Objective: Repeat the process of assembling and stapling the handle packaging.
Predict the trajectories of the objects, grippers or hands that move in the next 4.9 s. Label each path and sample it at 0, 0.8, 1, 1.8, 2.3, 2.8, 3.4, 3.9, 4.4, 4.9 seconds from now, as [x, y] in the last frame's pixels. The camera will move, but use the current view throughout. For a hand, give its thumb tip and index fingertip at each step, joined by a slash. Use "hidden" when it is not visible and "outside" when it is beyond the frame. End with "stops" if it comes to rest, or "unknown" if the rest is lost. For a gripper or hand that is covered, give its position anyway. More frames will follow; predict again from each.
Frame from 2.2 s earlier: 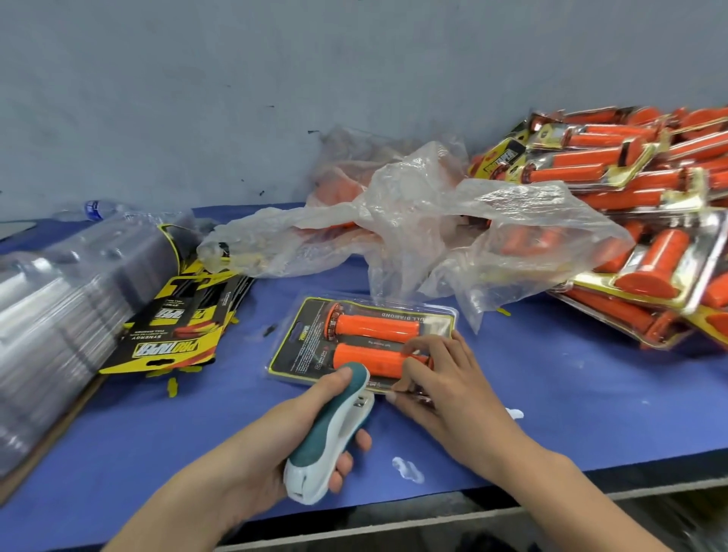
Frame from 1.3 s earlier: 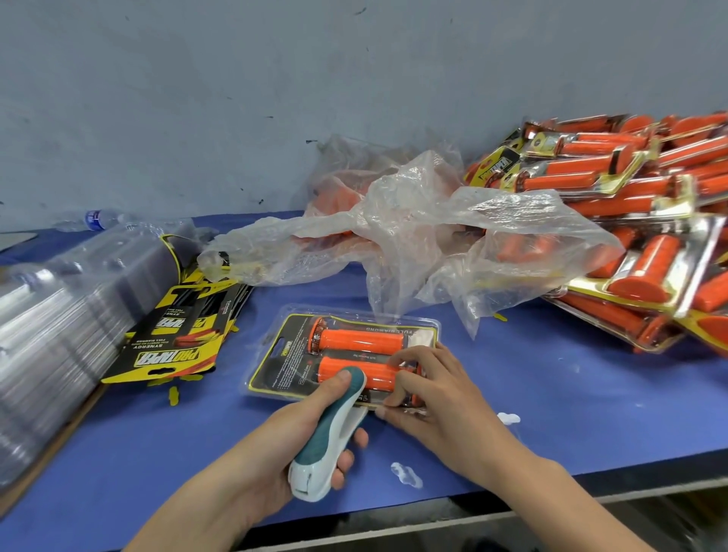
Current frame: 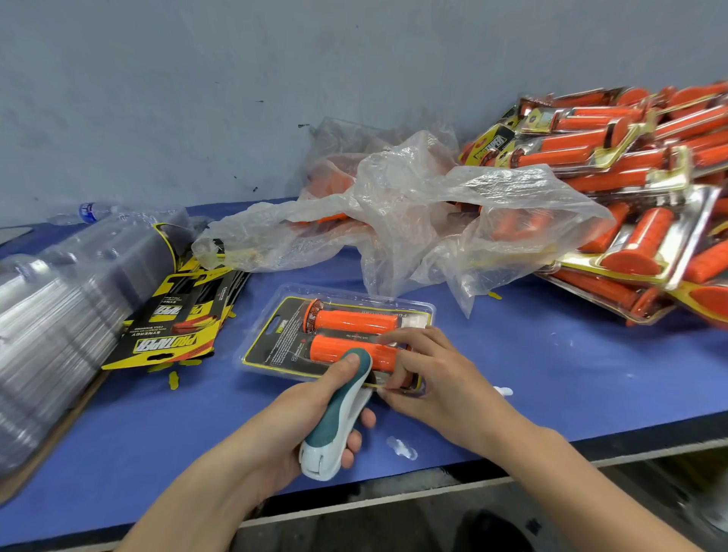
teal and white stapler: [338, 414] [325, 414] [230, 412] [151, 400] stops
blister pack of orange grips: [339, 339] [337, 336] [342, 335] [353, 344] [372, 349] [361, 353] [364, 380] [378, 384] [370, 356] [381, 341]
left hand: [365, 356]/[377, 403] [353, 358]/[368, 403] [269, 367]/[257, 407] [306, 413]/[324, 377] [341, 398]/[344, 397] [345, 400]/[346, 400] [342, 423]/[343, 417] [280, 399]/[290, 369] [290, 374]/[287, 377] [325, 397]/[316, 399]
right hand: [380, 390]/[400, 390] [366, 393]/[357, 347] [372, 379]/[365, 359] [399, 383]/[406, 384] [380, 389]/[382, 396] [404, 378]/[385, 370] [416, 405]/[381, 396] [403, 399]/[411, 383] [455, 300]/[436, 292] [361, 382]/[363, 396]

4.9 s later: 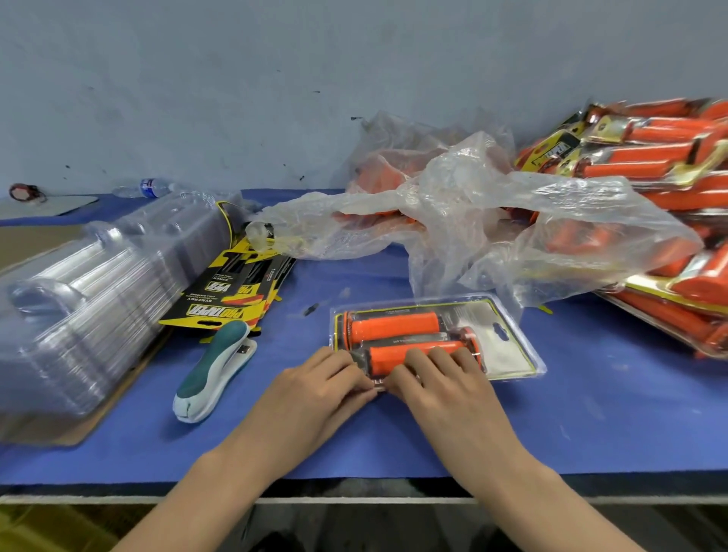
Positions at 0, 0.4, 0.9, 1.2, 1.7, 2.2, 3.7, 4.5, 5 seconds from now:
teal and white stapler: [214, 371] [214, 371] [214, 371] [214, 371] [214, 371] [220, 355] [370, 404] [367, 407] [237, 364]
blister pack of orange grips: [432, 341] [402, 344] [384, 337] [373, 336] [372, 334] [368, 334] [370, 332] [374, 332] [377, 326]
left hand: [373, 389]/[362, 390] [337, 385]/[323, 388] [316, 364]/[311, 361] [401, 375]/[409, 371] [386, 368]/[384, 372] [240, 356]/[211, 370] [400, 362]/[408, 401] [399, 362]/[407, 407] [252, 339]/[252, 374]
right hand: [407, 380]/[409, 394] [441, 367]/[451, 386] [457, 363]/[471, 374] [441, 369]/[455, 373] [426, 384]/[429, 386] [432, 384]/[419, 388] [421, 390]/[406, 390] [403, 394]/[394, 350] [418, 373]/[411, 363]

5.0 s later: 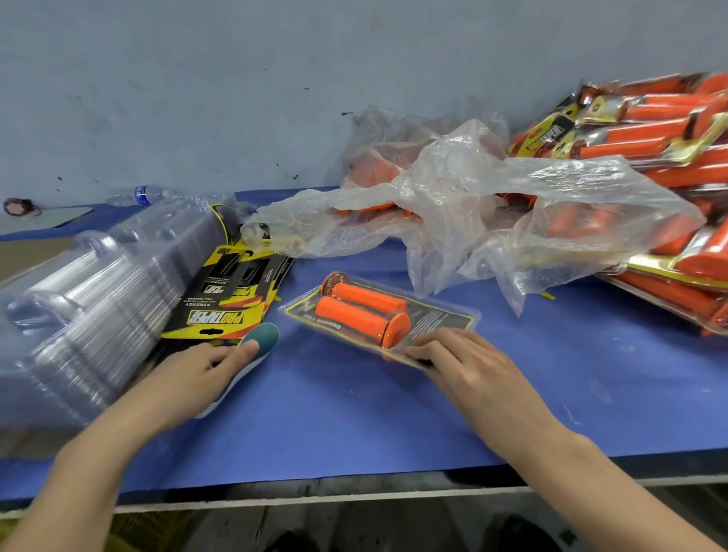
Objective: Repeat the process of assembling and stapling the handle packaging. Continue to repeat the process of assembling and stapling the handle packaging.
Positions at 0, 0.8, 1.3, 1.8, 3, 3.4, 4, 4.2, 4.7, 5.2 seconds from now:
blister pack of orange grips: [378, 321] [372, 287] [381, 371] [395, 397] [410, 259] [527, 186] outside stops
left hand: [252, 341]/[254, 376] [322, 262]/[344, 295] [307, 262]/[343, 291] [348, 280]/[367, 296] [344, 260]/[389, 258] unknown
right hand: [422, 366]/[414, 356] [437, 234]/[409, 248] [402, 286]/[376, 323] [404, 292]/[390, 322] [494, 233]/[475, 273] [704, 161]/[630, 200] outside/[704, 202] [687, 194]/[639, 202] [337, 299]/[344, 309] [281, 339]/[284, 339]

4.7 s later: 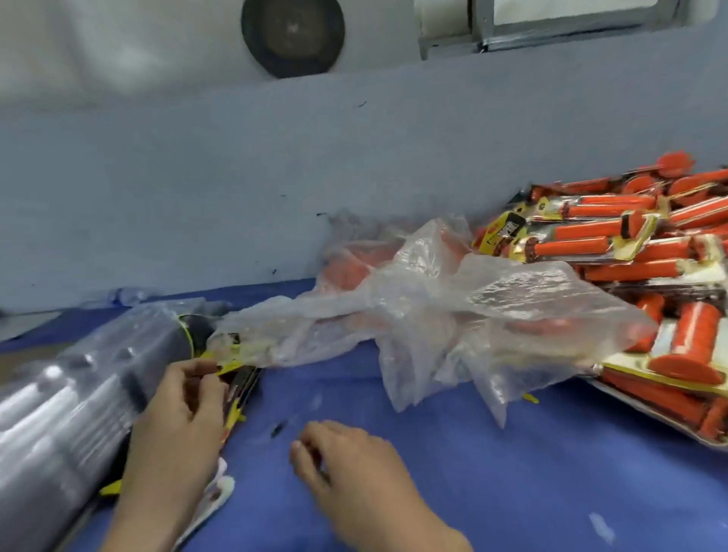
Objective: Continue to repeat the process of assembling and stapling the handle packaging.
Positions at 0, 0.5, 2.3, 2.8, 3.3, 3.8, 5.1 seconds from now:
empty clear plastic clamshell: hidden outside [445, 339] [493, 462] [473, 479] [465, 475] [465, 475]
left hand: [216, 371]/[221, 364] outside [260, 392]/[296, 381] [296, 397]/[300, 387] [282, 443]/[270, 419] [236, 420]/[241, 410] [157, 459]/[167, 451]
right hand: [290, 440]/[301, 447] [229, 489]/[234, 485] [484, 353]/[464, 351] [526, 492]/[508, 485] outside [408, 465]/[379, 471] [351, 433]/[335, 424]

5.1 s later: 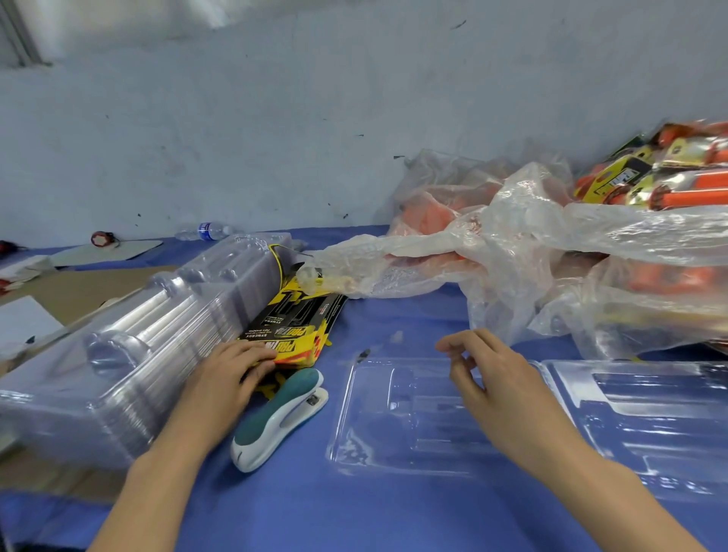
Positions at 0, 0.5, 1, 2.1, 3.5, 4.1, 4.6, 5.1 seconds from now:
empty clear plastic clamshell: [557, 421] [557, 421] [557, 421] [557, 421] [629, 446] [613, 441] [616, 443] [599, 438]
black backing card with yellow border: hidden [287, 334] [294, 336] [162, 268] [495, 436] [491, 444] [488, 446] [474, 443]
yellow and black ProTaper card: hidden hidden [303, 347] [309, 322] [345, 327] stops
left hand: [268, 362]/[275, 357] [287, 344]/[284, 342] [292, 339]/[280, 346] [17, 291]/[38, 300] [403, 373]/[386, 351] [393, 368]/[399, 357] [432, 386]/[426, 371] [422, 390]/[418, 372]
right hand: [455, 362]/[437, 352] [411, 357]/[393, 334] [321, 358]/[324, 324] [343, 351]/[305, 328] [605, 384]/[570, 361] [598, 375]/[565, 350] outside outside

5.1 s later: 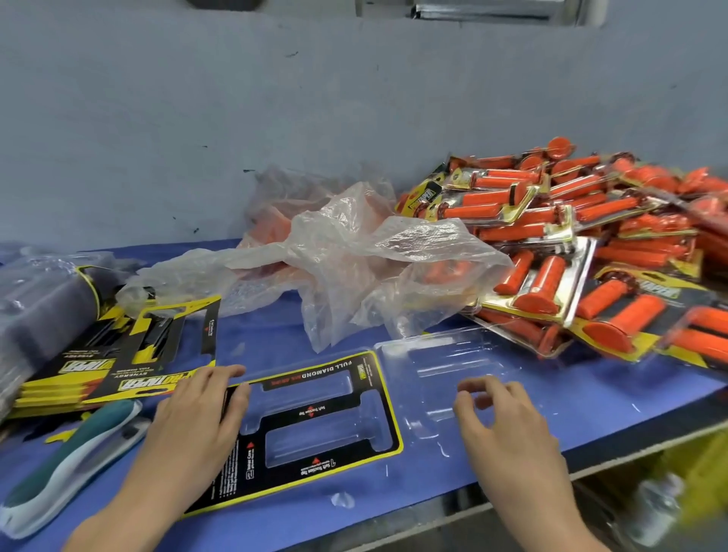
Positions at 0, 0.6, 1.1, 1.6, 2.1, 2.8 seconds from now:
empty clear plastic clamshell: [396, 401] [384, 369] [399, 377] [387, 378] [389, 381] [406, 379]
black backing card with yellow border: [296, 430] [283, 411] [318, 414] [305, 415] [315, 412] [322, 410]
left hand: [244, 393]/[244, 378] [233, 392]/[239, 385] [216, 379]/[225, 368] [227, 406]/[230, 381] [226, 401]/[238, 389] [224, 400]/[233, 383]
right hand: [461, 390]/[456, 391] [421, 410]/[398, 388] [376, 354]/[366, 342] [354, 363]/[343, 352] [387, 367]/[375, 354] [425, 378]/[404, 378]

